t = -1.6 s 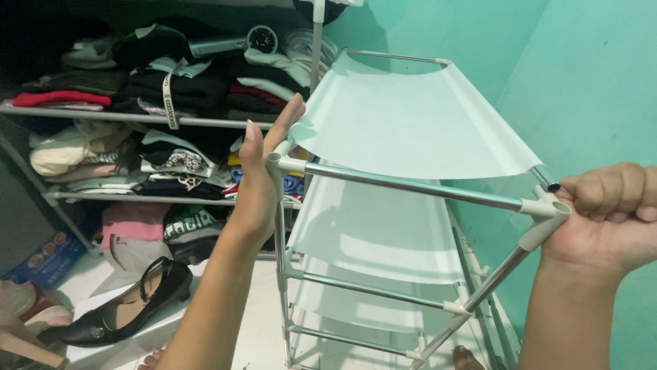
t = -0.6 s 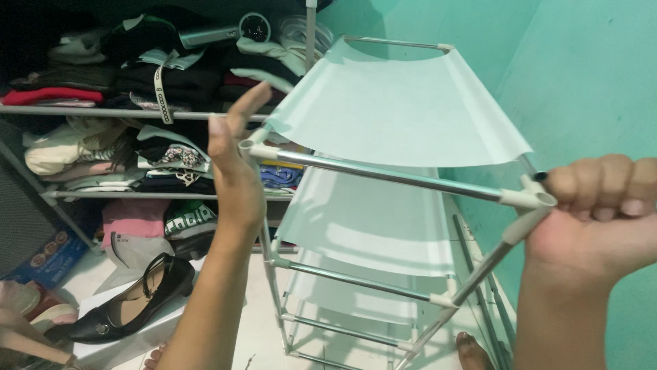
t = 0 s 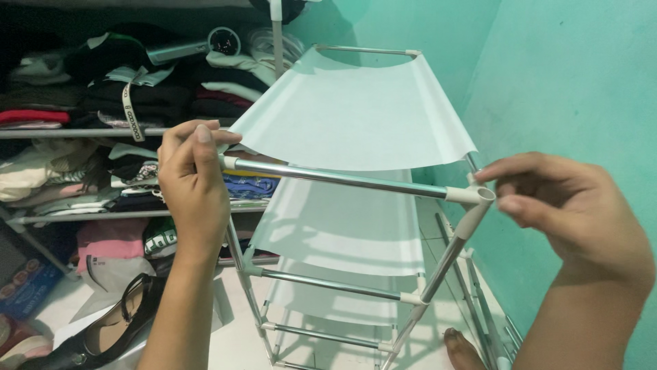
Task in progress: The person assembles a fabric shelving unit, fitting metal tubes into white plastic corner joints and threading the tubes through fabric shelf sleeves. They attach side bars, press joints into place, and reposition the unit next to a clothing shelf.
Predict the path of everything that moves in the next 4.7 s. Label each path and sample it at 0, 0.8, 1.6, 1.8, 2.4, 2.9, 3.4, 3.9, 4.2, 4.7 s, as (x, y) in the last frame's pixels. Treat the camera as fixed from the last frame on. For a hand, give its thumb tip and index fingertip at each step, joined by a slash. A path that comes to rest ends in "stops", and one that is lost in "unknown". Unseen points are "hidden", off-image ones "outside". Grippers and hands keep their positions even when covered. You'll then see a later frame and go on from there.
left hand: (205, 130)/(237, 138) (390, 214)/(395, 185) (451, 259)/(426, 265) (444, 245)/(428, 229) (467, 210)/(460, 192) (455, 196)/(456, 200) stops
right hand: (505, 203)/(490, 178) (510, 155)/(516, 154) (472, 152)/(477, 157) (480, 142)/(474, 161) (472, 131)/(454, 166) (475, 130)/(474, 165) (457, 134)/(463, 166) (455, 143)/(458, 170) (463, 144)/(469, 172) (456, 143)/(456, 165)

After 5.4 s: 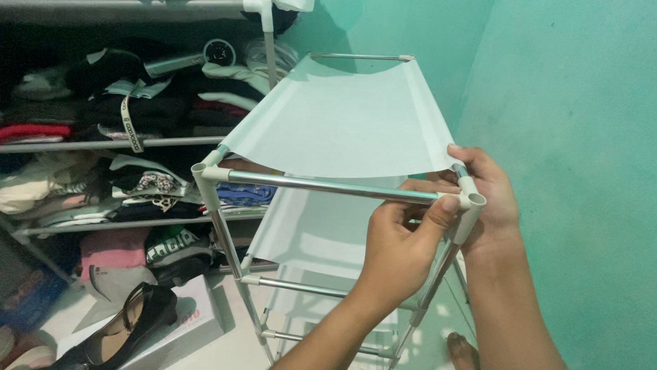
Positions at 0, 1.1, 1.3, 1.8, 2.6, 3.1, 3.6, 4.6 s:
white fabric shelving unit with metal tubes: (341, 199) (340, 199) (340, 198) (342, 198) (344, 197) (374, 207) stops
left hand: (452, 199)/(455, 196) (442, 188)/(453, 193) (444, 191)/(452, 195) (451, 192)/(453, 196) (205, 150)/(212, 132) (256, 147)/(285, 152) (281, 130)/(300, 149) (265, 140)/(281, 145)
right hand: (460, 148)/(451, 163) (460, 135)/(426, 150) (460, 145)/(429, 155) (463, 151)/(432, 161) (462, 139)/(437, 146) (504, 133)/(497, 157) (509, 138)/(509, 155) (515, 139)/(510, 156)

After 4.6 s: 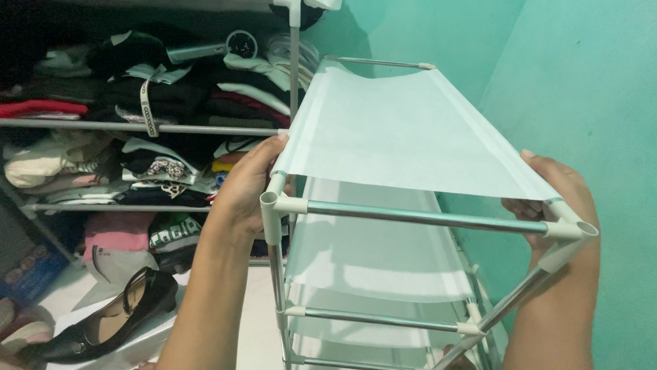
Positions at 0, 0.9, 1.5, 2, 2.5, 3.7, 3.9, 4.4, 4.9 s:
white fabric shelving unit with metal tubes: (388, 214) (388, 209) (385, 191) (385, 189) (385, 187) (388, 186) (391, 188) (420, 193) (442, 211)
left hand: (281, 136)/(296, 143) (282, 205)/(294, 122) (293, 148)/(294, 124) (295, 152)/(295, 154) (291, 147)/(293, 133) (309, 146)/(310, 121) (309, 147)/(312, 122) (360, 168)/(362, 139) (430, 222)/(436, 181)
right hand: (532, 156)/(526, 172) (568, 222)/(526, 165) (528, 153)/(504, 139) (527, 142)/(495, 147) (531, 154)/(504, 131) (518, 161)/(522, 144) (523, 162)/(525, 152) (581, 154)/(614, 138) (575, 211)/(571, 194)

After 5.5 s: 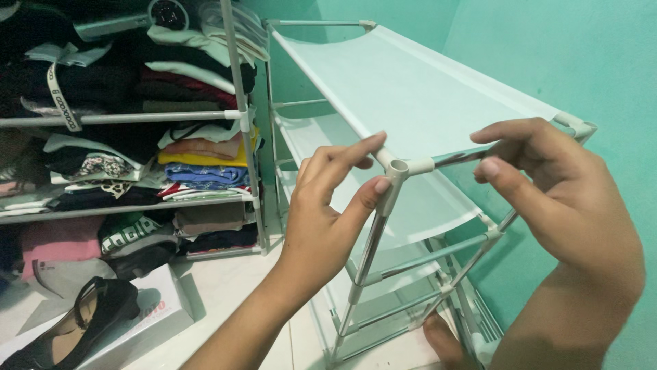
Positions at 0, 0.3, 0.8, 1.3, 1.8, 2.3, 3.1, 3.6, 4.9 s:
white fabric shelving unit with metal tubes: (402, 185) (396, 182) (397, 174) (405, 177) (417, 188) (401, 220) (383, 214) (390, 218) (374, 191)
left hand: (386, 184)/(380, 138) (342, 159)/(344, 122) (309, 146)/(313, 121) (311, 150)/(310, 126) (305, 148)/(303, 127) (252, 113)/(285, 103) (203, 93)/(234, 89) (230, 92)/(255, 79) (324, 134)/(342, 136)
right hand: (484, 167)/(478, 142) (452, 157)/(441, 136) (485, 120)/(480, 128) (575, 108)/(546, 134) outside/(642, 153) outside (632, 225)/(647, 141) (633, 196)/(648, 137) (615, 133)/outside

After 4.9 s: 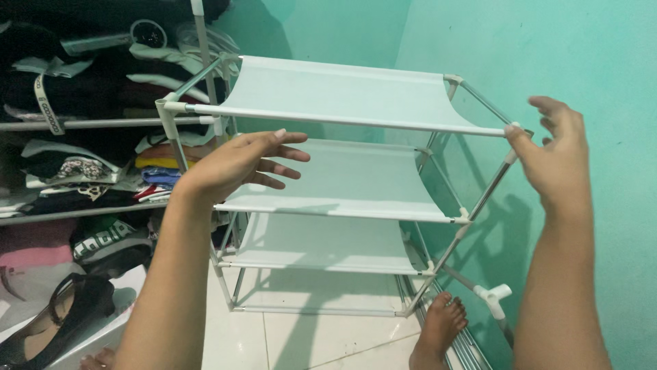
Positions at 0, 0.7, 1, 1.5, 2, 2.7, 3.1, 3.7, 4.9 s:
white fabric shelving unit with metal tubes: (334, 185) (340, 179) (343, 174) (338, 177) (344, 182) (334, 175) (332, 178) (335, 178) (328, 158)
left hand: (285, 132)/(302, 136) (309, 133)/(323, 120) (333, 172)/(343, 156) (288, 204)/(295, 187) (359, 213)/(365, 185) (306, 197)/(310, 169) (241, 208)/(225, 163) (213, 193)/(167, 172) (200, 165)/(198, 155)
right hand: (507, 129)/(533, 101) (465, 142)/(473, 112) (483, 151)/(493, 121) (442, 152)/(450, 114) (488, 164)/(503, 117) (485, 165)/(494, 120) (456, 153)/(476, 116) (457, 144)/(472, 106) (471, 92)/(462, 79)

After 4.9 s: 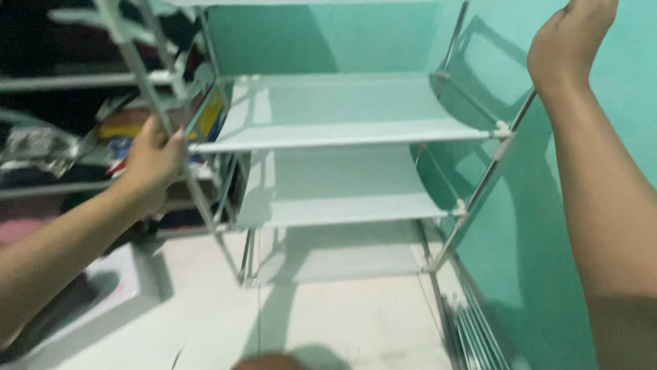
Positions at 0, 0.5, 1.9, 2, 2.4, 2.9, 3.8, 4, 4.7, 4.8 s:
white fabric shelving unit with metal tubes: (344, 128) (350, 99) (343, 79) (341, 79) (355, 97) (347, 56) stops
left hand: (181, 135)/(180, 121) (208, 122)/(208, 119) (183, 92)/(207, 100) (178, 88)/(201, 95) (185, 61)/(168, 44) (79, 35)/(71, 14) (19, 4)/outside (17, 23)/outside (19, 29)/outside (15, 33)/outside
right hand: (579, 20)/outside (603, 8)/outside (550, 31)/(544, 10) (550, 34)/(541, 10) (543, 42)/(538, 14) (364, 120)/(347, 96) (241, 62)/(263, 21) (246, 60)/(252, 29) (221, 49)/(218, 24) (199, 33)/(182, 1)

